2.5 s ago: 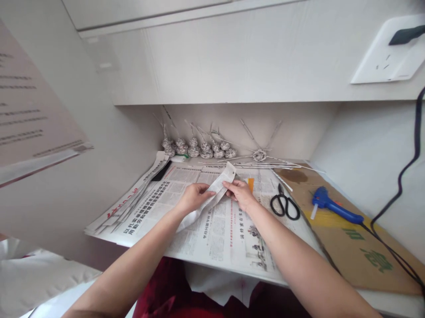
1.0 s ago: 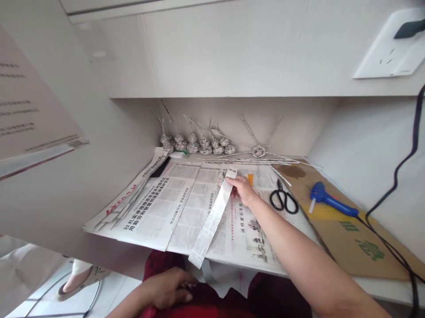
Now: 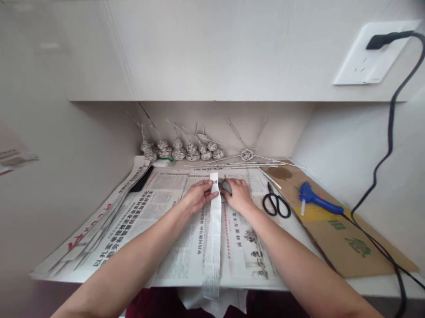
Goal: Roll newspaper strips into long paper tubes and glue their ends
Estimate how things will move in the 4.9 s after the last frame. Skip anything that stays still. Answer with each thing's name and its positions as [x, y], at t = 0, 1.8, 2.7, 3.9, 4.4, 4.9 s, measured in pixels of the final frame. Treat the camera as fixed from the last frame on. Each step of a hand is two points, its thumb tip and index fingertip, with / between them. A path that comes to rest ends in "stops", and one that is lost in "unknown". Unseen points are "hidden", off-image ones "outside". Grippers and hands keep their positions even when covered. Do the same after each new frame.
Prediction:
newspaper strip: [214, 230] [213, 237] [212, 242] [214, 234] stops
small gray cloth: [226, 186] [238, 177] [213, 190] [218, 191] [214, 197] [214, 197]
left hand: [212, 183]/[212, 183] [221, 201]/[225, 204] [222, 206]/[227, 208] [218, 190]/[220, 189] [219, 191]/[222, 191] [219, 190]/[223, 191]
right hand: [225, 188]/[225, 179] [241, 169]/[242, 172] [221, 189]/[221, 179] [225, 186]/[219, 182] [221, 185]/[218, 187] [219, 185]/[218, 187]

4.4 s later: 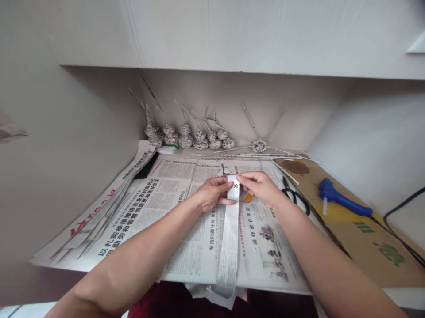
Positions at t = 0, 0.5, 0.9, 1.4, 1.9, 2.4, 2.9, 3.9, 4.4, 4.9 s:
newspaper strip: [230, 230] [227, 230] [226, 230] [224, 225] [224, 227] [224, 222] [224, 223] [224, 228] stops
left hand: [235, 184]/[237, 184] [236, 182]/[239, 184] [236, 181]/[238, 185] [226, 172]/[229, 175] [229, 172]/[230, 176] [227, 170]/[230, 172] [224, 169]/[226, 172] [234, 177]/[234, 181] stops
right hand: [238, 177]/[233, 179] [236, 177]/[233, 179] [235, 179]/[231, 180] [235, 180]/[232, 179] [236, 182]/[231, 180] [245, 174]/[242, 173] [240, 175]/[238, 174] [243, 180]/[241, 180] [239, 184]/[236, 185] [238, 183]/[237, 185]

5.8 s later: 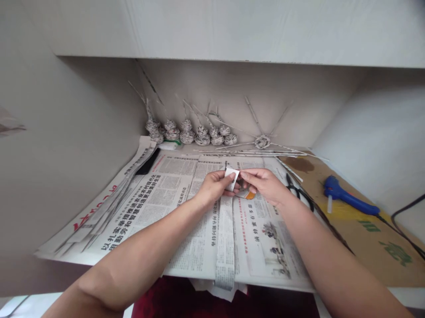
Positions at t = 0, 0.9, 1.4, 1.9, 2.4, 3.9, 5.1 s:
left hand: [237, 175]/[240, 177] [241, 178]/[243, 182] [243, 181]/[244, 184] [241, 180]/[242, 183] [242, 180]/[243, 185] [244, 183]/[245, 187] [248, 193]/[247, 188]
right hand: [241, 174]/[234, 173] [240, 175]/[236, 176] [237, 175]/[239, 178] [240, 175]/[236, 176] [239, 176]/[236, 178] [238, 177]/[238, 180] [236, 175]/[241, 180]

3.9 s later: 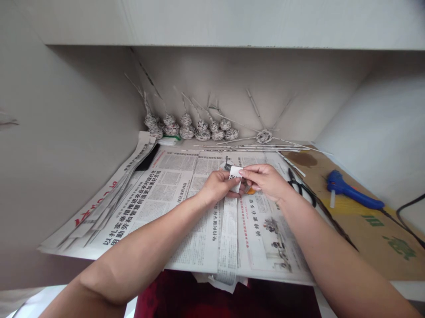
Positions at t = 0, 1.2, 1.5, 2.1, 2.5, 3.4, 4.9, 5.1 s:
left hand: [245, 178]/[246, 182] [249, 188]/[247, 183] [247, 183]/[245, 177] [246, 181]/[246, 183] [248, 184]/[247, 187] [250, 183]/[250, 189] [255, 189]/[256, 196] [255, 189]/[256, 196]

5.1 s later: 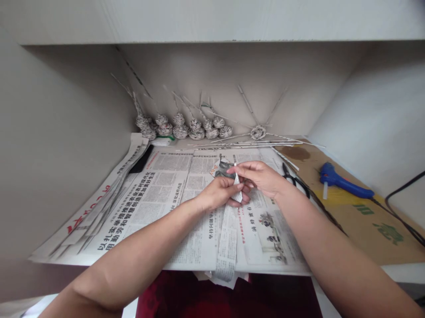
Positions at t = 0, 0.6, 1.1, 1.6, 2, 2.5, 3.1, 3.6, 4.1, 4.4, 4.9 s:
newspaper strip: [230, 218] [232, 215] [230, 214] [231, 212] [230, 212] [230, 212] [231, 211] [231, 212] [232, 210] [233, 208] [236, 205]
left hand: [248, 185]/[250, 192] [242, 178]/[248, 183] [241, 178]/[247, 185] [246, 182]/[250, 189] [248, 185]/[249, 191] [248, 185]/[250, 193] [249, 186]/[251, 195] [249, 188]/[251, 196] stops

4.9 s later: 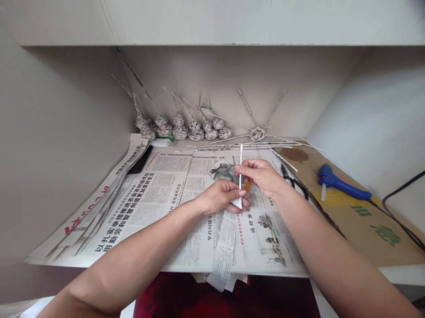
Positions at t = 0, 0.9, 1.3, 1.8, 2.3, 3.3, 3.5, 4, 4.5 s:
newspaper strip: [235, 207] [236, 202] [237, 203] [236, 199] [239, 199] [240, 196] [240, 194] [241, 193] [241, 189]
right hand: [236, 168]/[239, 174] [234, 172]/[235, 176] [236, 170]/[235, 174] [236, 169]/[230, 175] [236, 169]/[236, 173] [237, 169]/[236, 172] [236, 170]/[235, 173] [240, 165]/[238, 170] [238, 169]/[235, 173]

